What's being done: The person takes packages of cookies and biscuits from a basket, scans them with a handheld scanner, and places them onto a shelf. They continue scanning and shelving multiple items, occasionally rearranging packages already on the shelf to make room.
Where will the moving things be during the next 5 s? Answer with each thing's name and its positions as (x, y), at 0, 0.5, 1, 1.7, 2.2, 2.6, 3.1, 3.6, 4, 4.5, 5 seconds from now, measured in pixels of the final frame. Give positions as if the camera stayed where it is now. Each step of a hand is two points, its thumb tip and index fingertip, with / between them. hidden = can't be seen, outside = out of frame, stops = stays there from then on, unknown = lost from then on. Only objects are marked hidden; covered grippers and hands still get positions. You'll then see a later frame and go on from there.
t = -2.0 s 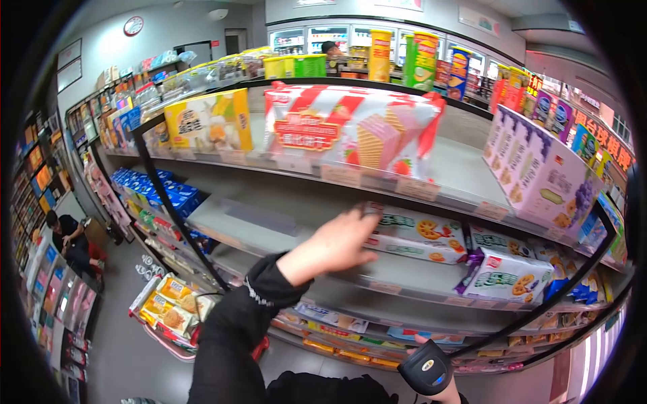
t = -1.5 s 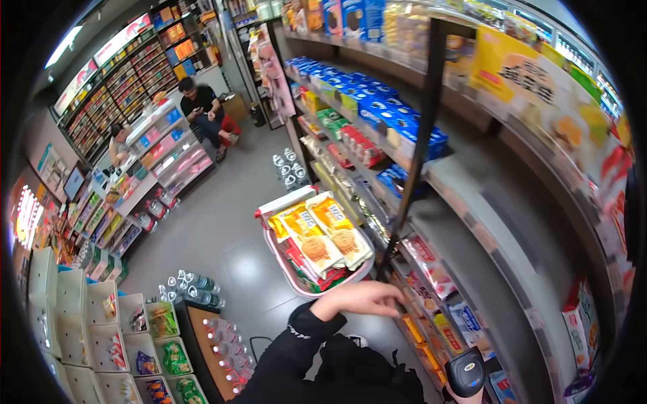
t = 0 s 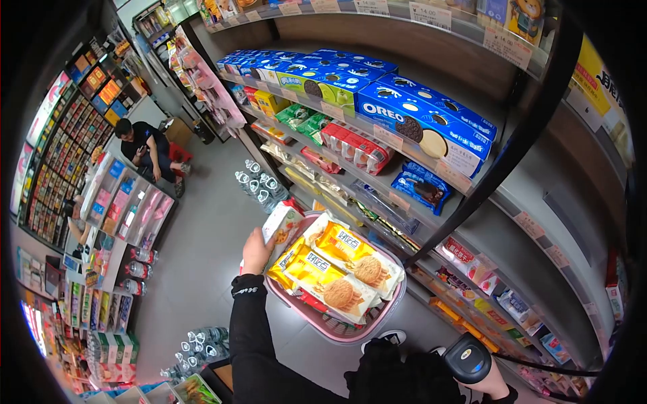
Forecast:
black handheld barcode scanner: (468, 360) (463, 354) (485, 355) (508, 362) (525, 369) (553, 375) (570, 385) hidden hidden hidden hidden
white and red strawberry cookie pack: (277, 228) (239, 251) (372, 303) (431, 341) (456, 349) (485, 356) (520, 358) hidden hidden hidden hidden
left hand: (274, 238)/(262, 234) (219, 259)/(234, 243) (383, 287)/(414, 291) (442, 319)/(458, 348) (472, 332)/(477, 366) (503, 341)/(499, 371) (542, 347)/(533, 358) unknown
right hand: (454, 382)/(461, 354) (455, 376)/(458, 350) (478, 376)/(483, 346) (508, 384)/(509, 360) (523, 387)/(525, 367) (549, 392)/(554, 374) (564, 401)/(572, 376) unknown

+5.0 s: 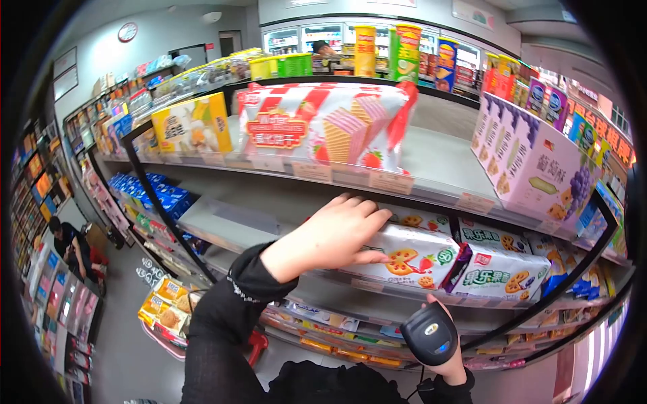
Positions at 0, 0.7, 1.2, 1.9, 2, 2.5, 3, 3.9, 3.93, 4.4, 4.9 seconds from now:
black handheld barcode scanner: (431, 333) (319, 349) (247, 347) (246, 401) outside outside (181, 392) (163, 344) (165, 344) (179, 319) (176, 318)
white and red strawberry cookie pack: (396, 257) (377, 250) stops
left hand: (379, 259)/(383, 218) (259, 338)/(264, 334) (202, 335)/(206, 334) (216, 360)/(221, 356) (216, 372)/(221, 369) (178, 388)/(184, 385) (154, 358)/(160, 356) (143, 305)/(146, 300) (143, 305)/(146, 299) (152, 305)/(153, 303) (151, 307)/(149, 309)
right hand: (409, 348)/(436, 297) (308, 371)/(313, 347) (235, 363)/(246, 348) outside/(245, 402) outside outside (171, 399)/(180, 394) (153, 350)/(164, 345) (155, 350)/(165, 344) (171, 328)/(179, 320) (168, 327)/(176, 319)

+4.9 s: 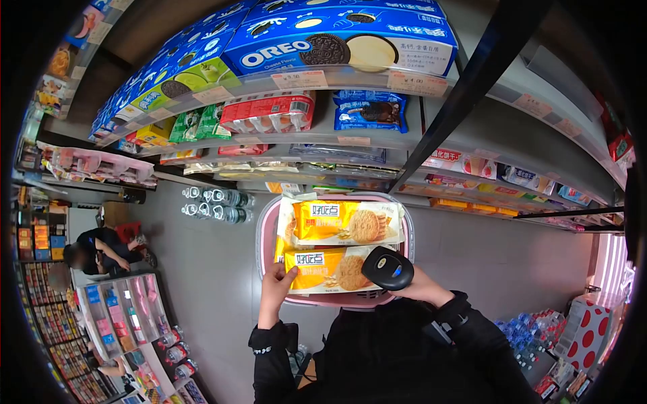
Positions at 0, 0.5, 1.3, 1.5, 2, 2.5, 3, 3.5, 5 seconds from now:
black handheld barcode scanner: (387, 268) (390, 302) (438, 373) (472, 390) (499, 390) (529, 370) (532, 356) (534, 353) (519, 361)
yellow and white digestive biscuit pack: (334, 271) (327, 296) (347, 323) (366, 311) (433, 329) (485, 368) (478, 329) (484, 235) (462, 256)
left hand: (294, 269)/(290, 273) (285, 296)/(283, 285) (286, 317)/(303, 299) (294, 322)/(319, 299) (405, 324)/(428, 300) (491, 343)/(504, 298) (472, 310)/(489, 289) (469, 271)/(487, 268) (452, 275)/(454, 266)
right hand: (388, 292)/(382, 267) (385, 325)/(386, 301) (410, 392)/(435, 360) outside/(462, 378) (483, 403)/(499, 382) (516, 385)/(531, 361) (517, 372)/(533, 347) (526, 368)/(539, 344) (522, 364)/(531, 353)

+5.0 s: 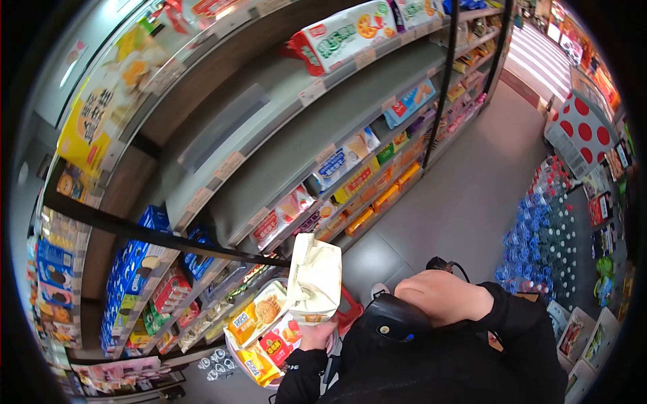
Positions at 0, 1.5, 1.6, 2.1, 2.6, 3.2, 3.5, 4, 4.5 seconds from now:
black handheld barcode scanner: (392, 320) (390, 108) (394, 98) (406, 83) (396, 81) (411, 90) (419, 98) (386, 142) (352, 227)
yellow and white digestive biscuit pack: (314, 280) (290, 159) (288, 151) (287, 128) (211, 104) (235, 96) stops
left hand: (313, 298)/(320, 289) (229, 187)/(219, 183) (235, 181)/(218, 175) (220, 147)/(207, 145) (153, 136)/(168, 134) (185, 106)/(189, 113) (193, 114)/(191, 120) (242, 208)/(233, 194) (294, 330)/(287, 326)
right hand: (414, 315)/(402, 302) (399, 125)/(353, 104) (401, 114)/(356, 96) (397, 90)/(360, 83) (382, 98)/(348, 81) (396, 106)/(367, 84) (402, 113)/(375, 91) (376, 169)/(349, 155) (371, 250)/(345, 238)

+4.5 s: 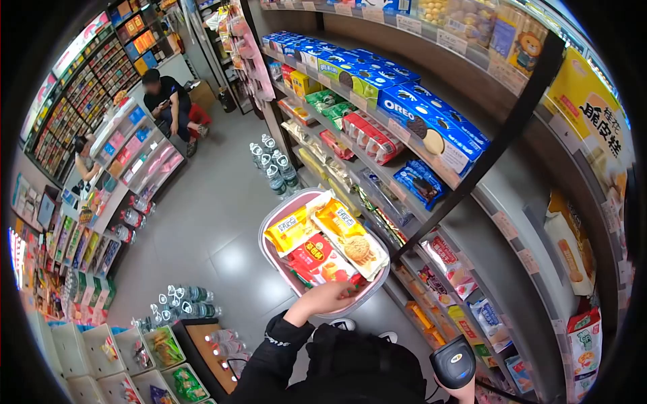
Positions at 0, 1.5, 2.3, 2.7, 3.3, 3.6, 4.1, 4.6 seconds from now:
black handheld barcode scanner: (454, 364) (401, 386) (392, 376) (392, 381) (432, 401) outside outside (548, 379)
yellow and white digestive biscuit pack: (349, 236) (358, 231) (358, 315) (367, 319) (456, 307) (515, 293) (548, 300) (562, 285)
left hand: (354, 301)/(354, 288) (347, 244)/(365, 211) (364, 305)/(366, 313) (377, 316)/(374, 324) (466, 287)/(475, 291) (525, 271)/(532, 271) (555, 269)/(558, 263) (560, 244)/(561, 237)
right hand: (432, 379)/(446, 357) (380, 399)/(400, 377) (382, 388)/(394, 374) (378, 392)/(395, 377) outside/(439, 386) outside/(474, 397) outside/(500, 389) (528, 392)/(567, 341)

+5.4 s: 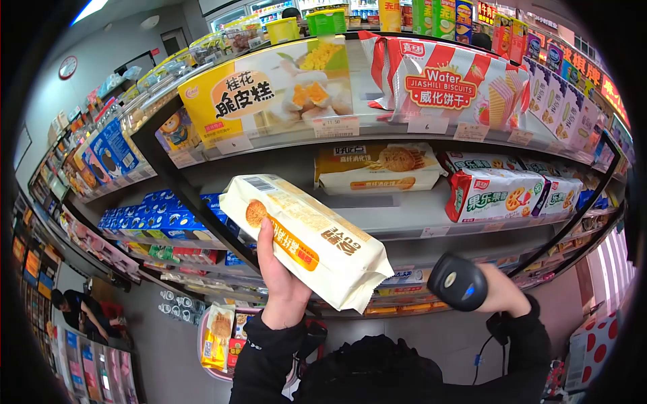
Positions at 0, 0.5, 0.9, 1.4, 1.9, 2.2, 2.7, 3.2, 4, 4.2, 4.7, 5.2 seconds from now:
black handheld barcode scanner: (457, 282) (411, 283) (370, 285) (369, 277) (392, 222) (406, 185) (414, 165) (415, 187) (409, 226) (404, 235) (400, 211) (394, 201)
yellow and white digestive biscuit pack: (305, 240) (300, 218) (300, 205) (313, 196) (323, 177) (325, 184) (333, 182) (331, 191) (320, 212) (343, 201) (357, 179) (353, 175)
left hand: (264, 223)/(287, 203) (270, 200)/(289, 182) (271, 192)/(291, 177) (285, 183)/(306, 172) (277, 187)/(306, 186) (298, 184)/(308, 183) (310, 181)/(323, 190) (297, 181)/(310, 183) (307, 162)/(312, 165) (333, 151)/(338, 158) (351, 145)/(352, 146) (337, 164)/(335, 147)
right hand: (458, 306)/(456, 279) (404, 310)/(392, 233) (376, 296)/(371, 267) (375, 292)/(367, 261) (387, 261)/(385, 195) (398, 222)/(401, 167) (404, 201)/(396, 171) (409, 227)/(398, 192) (408, 272)/(386, 216) (405, 276)/(380, 220) (399, 253)/(385, 198) (389, 241)/(377, 190)

